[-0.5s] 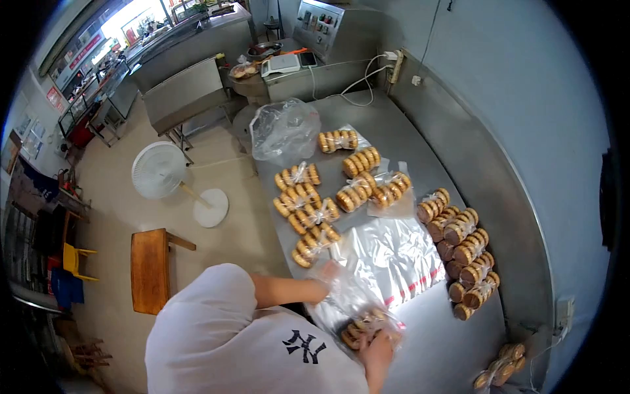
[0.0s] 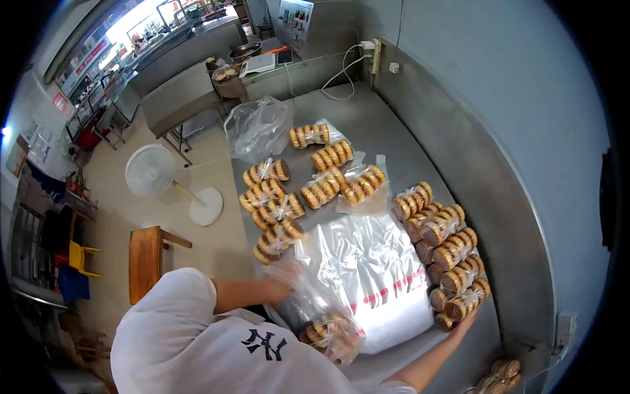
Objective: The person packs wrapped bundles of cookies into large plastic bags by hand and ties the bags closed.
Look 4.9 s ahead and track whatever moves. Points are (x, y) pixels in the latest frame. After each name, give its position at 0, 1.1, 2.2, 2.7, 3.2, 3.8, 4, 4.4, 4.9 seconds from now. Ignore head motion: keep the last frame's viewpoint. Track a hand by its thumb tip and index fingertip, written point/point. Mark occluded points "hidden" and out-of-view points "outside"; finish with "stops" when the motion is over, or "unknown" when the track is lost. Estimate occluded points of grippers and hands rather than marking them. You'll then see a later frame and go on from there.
large clear plastic bag: (317, 317) (308, 315) (315, 323) (314, 326) (302, 332) (299, 326) (294, 324) (292, 334) (285, 355)
wrapped cookie bundle: (323, 332) (323, 332) (323, 332) (323, 332) (323, 332) (323, 332) (323, 332) (328, 330) (309, 345)
wrapped cookie bundle: (467, 300) (457, 330) (304, 315) (304, 315) (304, 315) (303, 315) (303, 315) (302, 315) (290, 332)
wrapped cookie bundle: (450, 318) (450, 318) (450, 318) (431, 331) (300, 368) (281, 300) (281, 305) (274, 304) (269, 324)
left hand: (277, 302)/(284, 293) (274, 303)/(286, 285) (274, 310)/(288, 299) (278, 287)/(276, 264) (281, 306)/(295, 296) (256, 279)/(262, 278) (250, 275)/(258, 270) (258, 296)/(264, 296) (244, 291)/(239, 285)
right hand: (478, 306)/(472, 301) (465, 331)/(463, 323) (435, 318)/(439, 319) (438, 326)/(435, 325) (319, 366)/(313, 358) (284, 293)/(293, 293) (289, 311)/(299, 315) outside outside

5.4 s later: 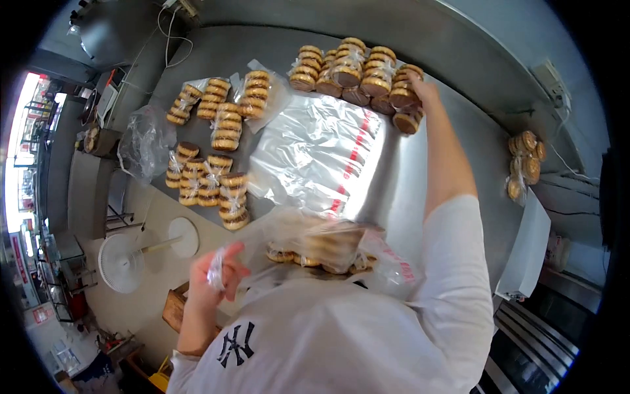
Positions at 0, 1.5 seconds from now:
large clear plastic bag: (320, 251) (288, 298)
wrapped cookie bundle: (406, 87) (427, 230)
left hand: (227, 270)/(238, 247) (220, 310)/(245, 253)
right hand: (407, 75)/(415, 83) (418, 226)/(440, 208)

